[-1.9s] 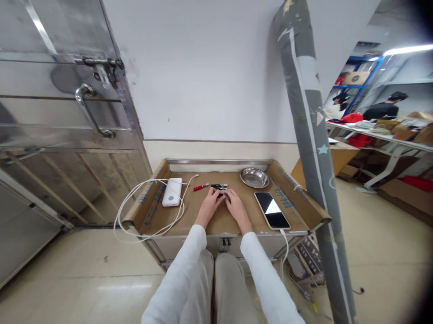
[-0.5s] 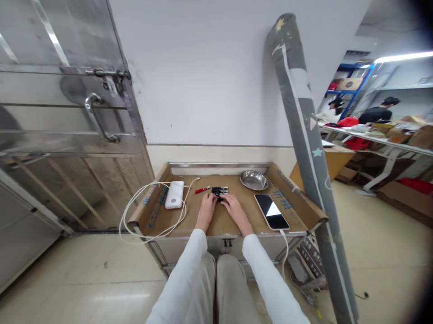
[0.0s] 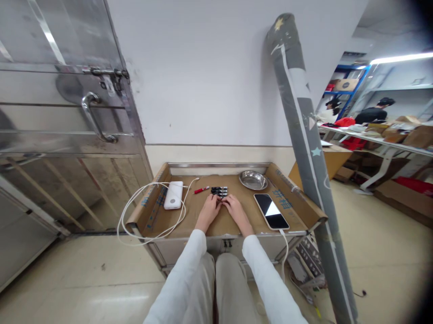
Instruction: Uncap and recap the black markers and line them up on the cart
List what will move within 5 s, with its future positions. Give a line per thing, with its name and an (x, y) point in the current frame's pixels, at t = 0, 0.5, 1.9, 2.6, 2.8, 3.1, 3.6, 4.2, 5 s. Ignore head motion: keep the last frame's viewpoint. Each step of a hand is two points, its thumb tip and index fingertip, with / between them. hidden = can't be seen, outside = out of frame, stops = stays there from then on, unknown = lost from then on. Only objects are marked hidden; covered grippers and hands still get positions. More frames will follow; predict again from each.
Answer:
red marker: (202, 190) (202, 190) (221, 196) (216, 193) (216, 194) (214, 195) (214, 195) (220, 199) (220, 201)
left hand: (219, 203)/(221, 201) (214, 199)/(216, 199) (222, 199)/(223, 195) (212, 196)/(211, 189) (210, 196)/(209, 190) (210, 197)/(210, 192) (211, 197)/(212, 194) (216, 200)/(217, 200) (215, 202)/(216, 204)
right hand: (224, 202)/(221, 203) (229, 200)/(224, 199) (226, 198)/(222, 191) (225, 199)/(222, 193) (225, 199)/(222, 196) (225, 198)/(221, 196) (230, 195)/(227, 194) (224, 200)/(221, 199) (227, 200)/(223, 200)

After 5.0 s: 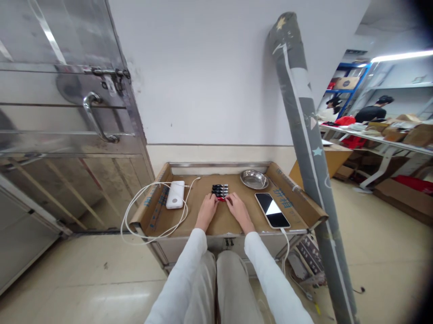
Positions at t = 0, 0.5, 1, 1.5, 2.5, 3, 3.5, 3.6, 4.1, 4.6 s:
left hand: (217, 201)/(218, 203) (208, 196)/(210, 197) (205, 199)/(205, 192) (205, 200)/(206, 194) (219, 202)/(219, 203) (216, 195)/(218, 194) (217, 196)/(220, 196) (219, 197)/(221, 197) (218, 199)/(220, 193) (221, 201)/(222, 198)
right hand: (229, 199)/(225, 199) (232, 200)/(227, 200) (234, 199)/(231, 194) (234, 199)/(232, 194) (227, 202)/(225, 202) (226, 194)/(224, 194) (226, 197)/(223, 196) (225, 198)/(222, 197) (229, 196)/(225, 194) (233, 194)/(231, 194)

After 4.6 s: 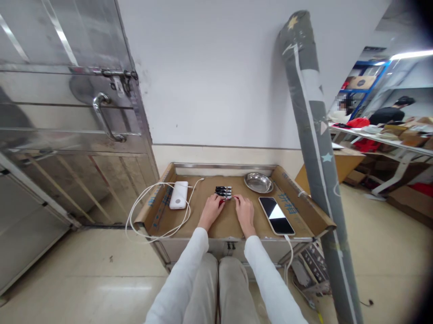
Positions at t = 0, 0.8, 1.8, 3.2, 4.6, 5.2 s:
red marker: (226, 200) (208, 193) (206, 189) stops
black marker: (225, 196) (225, 196) (223, 198) (224, 199) (225, 196) (210, 192)
left hand: (224, 203)/(225, 199) (205, 197)/(207, 194) (222, 201)/(223, 202) (218, 199)/(222, 199) (225, 199)/(225, 197) (207, 195)/(208, 192)
right hand: (237, 197)/(235, 197) (234, 202)/(228, 198) (230, 200)/(227, 201) (228, 202)/(223, 201) (234, 197)/(231, 196) (233, 200)/(227, 196)

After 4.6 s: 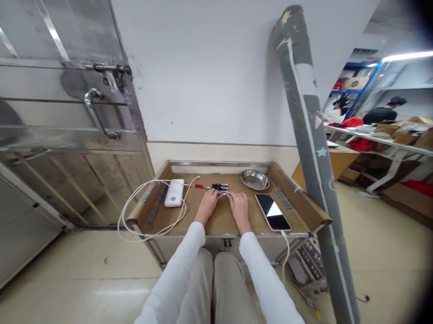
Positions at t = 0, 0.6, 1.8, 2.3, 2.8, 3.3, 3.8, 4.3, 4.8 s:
black marker: (221, 193) (206, 190) (204, 189) (200, 189) stops
left hand: (221, 197)/(221, 195) (203, 193)/(204, 190) (207, 189)/(205, 189) (213, 195)/(214, 192) (218, 197)/(218, 197) (218, 197)/(219, 197) (218, 197)/(220, 198) (222, 199)/(224, 195) (219, 196)/(219, 194)

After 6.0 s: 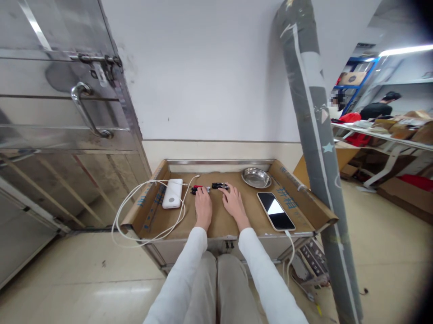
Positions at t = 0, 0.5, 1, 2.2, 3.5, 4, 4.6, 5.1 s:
black marker: (219, 187) (222, 190) (223, 191) (222, 192) (199, 197) stops
black marker: (220, 184) (220, 184) (220, 184) (220, 184) (220, 184) (220, 184) (220, 184) (228, 191)
left hand: (205, 195)/(207, 191) (216, 192)/(220, 191) unknown
right hand: (226, 195)/(220, 189) (229, 194)/(226, 192) (228, 193)/(226, 193) (228, 195)/(223, 189) (230, 192)/(227, 188) (232, 193)/(229, 193) (231, 193)/(229, 193) (234, 191)/(233, 189)

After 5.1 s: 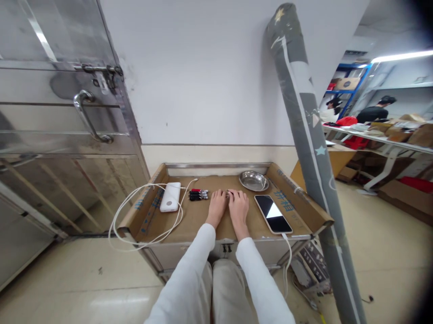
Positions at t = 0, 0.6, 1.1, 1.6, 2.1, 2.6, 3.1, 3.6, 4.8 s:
black marker: (225, 193) (219, 196) (204, 197) (200, 201) (201, 208) (201, 208) (199, 210) (210, 203) (217, 190)
left hand: (225, 197)/(225, 195) (216, 199)/(218, 196) (207, 200)/(207, 198) (207, 202)/(209, 198) (219, 203)/(222, 204) (219, 203)/(222, 204) (208, 202)/(209, 199) (211, 204)/(210, 202) (211, 190)/(213, 187)
right hand: (231, 193)/(230, 192) (226, 197)/(223, 195) (223, 202)/(223, 190) (225, 203)/(223, 197) (226, 203)/(223, 198) (227, 203)/(223, 198) (227, 203)/(223, 197) (225, 198)/(223, 194) (228, 193)/(228, 191)

